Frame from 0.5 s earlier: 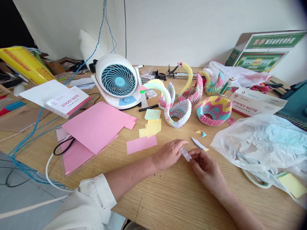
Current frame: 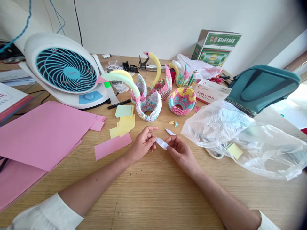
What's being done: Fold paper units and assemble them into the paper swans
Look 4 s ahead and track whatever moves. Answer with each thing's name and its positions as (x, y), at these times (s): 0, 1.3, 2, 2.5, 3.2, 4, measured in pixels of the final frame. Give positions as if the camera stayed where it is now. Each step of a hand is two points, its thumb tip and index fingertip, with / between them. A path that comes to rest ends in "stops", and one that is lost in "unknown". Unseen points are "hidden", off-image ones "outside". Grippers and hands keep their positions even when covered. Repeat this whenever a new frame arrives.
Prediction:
left hand: (158, 137)/(158, 130) (161, 141)/(156, 147) stops
right hand: (167, 148)/(167, 144) (166, 146)/(164, 143) (164, 149)/(163, 152) (163, 147)/(162, 150) (166, 146)/(165, 147) (167, 143)/(168, 143)

